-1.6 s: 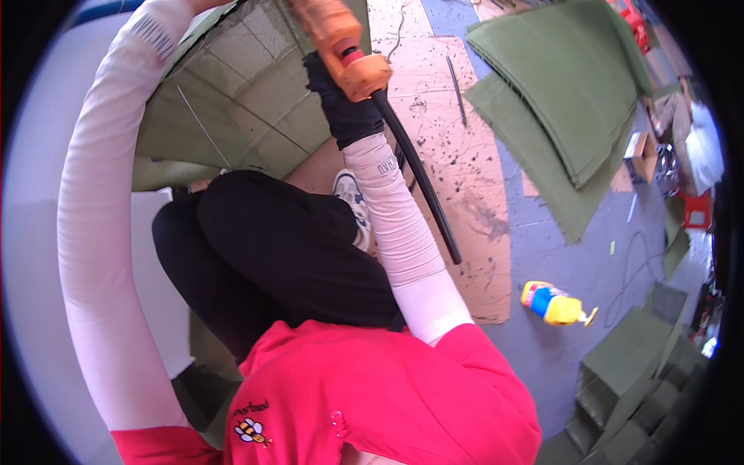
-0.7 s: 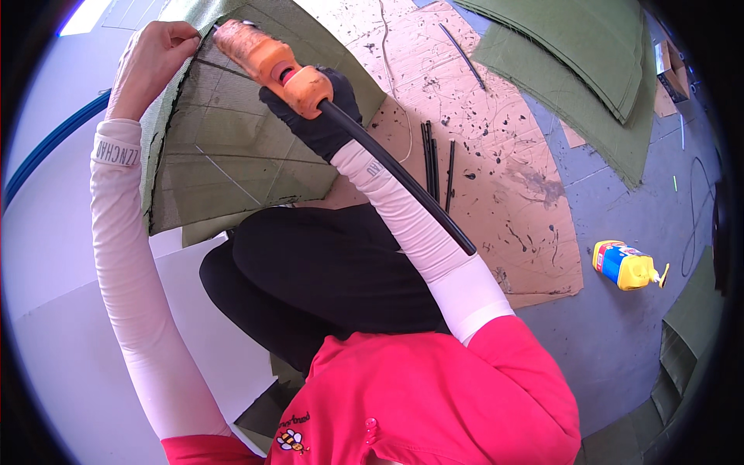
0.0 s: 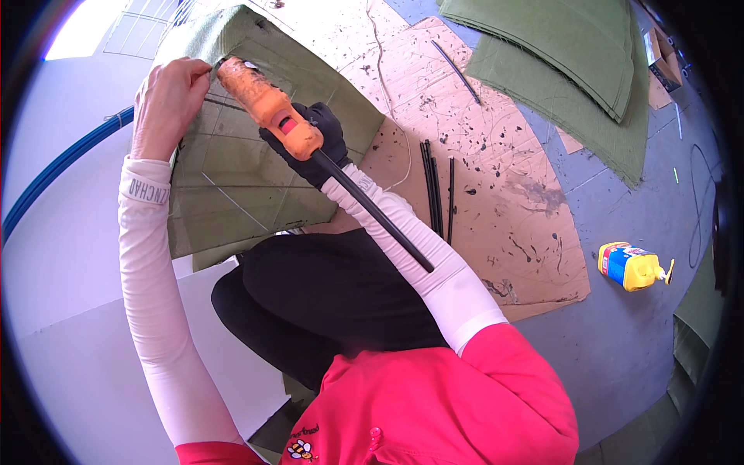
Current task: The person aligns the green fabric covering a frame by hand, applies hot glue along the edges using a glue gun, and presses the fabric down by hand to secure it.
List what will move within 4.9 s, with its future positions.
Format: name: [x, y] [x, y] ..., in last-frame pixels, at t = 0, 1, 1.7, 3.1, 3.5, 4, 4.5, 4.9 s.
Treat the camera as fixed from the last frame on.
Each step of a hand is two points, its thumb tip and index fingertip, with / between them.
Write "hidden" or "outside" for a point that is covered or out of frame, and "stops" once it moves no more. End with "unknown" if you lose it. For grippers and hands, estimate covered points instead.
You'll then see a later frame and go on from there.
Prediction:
orange hot glue gun: [269, 107] [290, 102] [280, 97] [282, 87] [268, 95] [285, 93] [294, 89] [296, 89]
left hand: [203, 76]/[200, 69] [218, 62]/[217, 60] [211, 59]/[208, 57] [204, 57]/[201, 56] [213, 62]/[211, 61] [218, 63]/[216, 62] stops
right hand: [268, 139]/[279, 118] [273, 135]/[284, 115] [270, 133]/[276, 114] [257, 116]/[274, 107] [295, 106]/[278, 94] [257, 128]/[262, 111] [274, 122]/[274, 111] [275, 123]/[274, 115]

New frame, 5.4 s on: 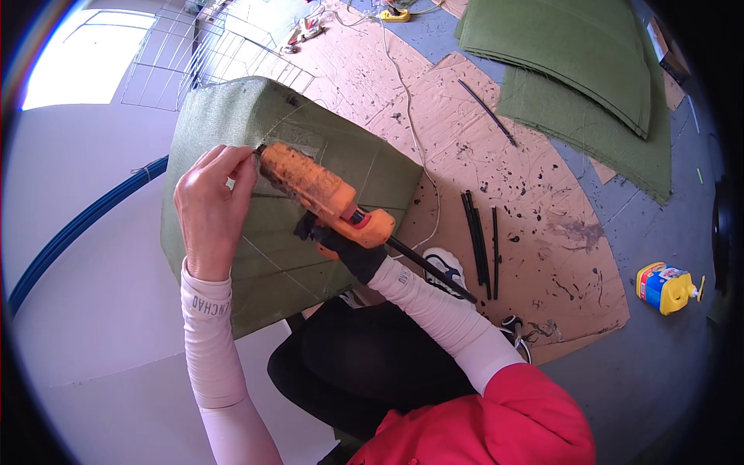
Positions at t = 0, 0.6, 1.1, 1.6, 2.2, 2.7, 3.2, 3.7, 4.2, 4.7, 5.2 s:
orange hot glue gun: [323, 194] [325, 177] [320, 183] [323, 187] [313, 180] [310, 172] [309, 174] [309, 193] [313, 195] [297, 213] [286, 210]
right hand: [314, 237]/[312, 213] [326, 198]/[322, 181] [330, 208]/[327, 183] [317, 218]/[327, 187] [310, 208]/[327, 173] [325, 183]/[328, 164] [326, 183]/[330, 165] [327, 195]/[329, 180] [321, 217]/[328, 190] [313, 230]/[315, 203] [307, 231]/[316, 215]

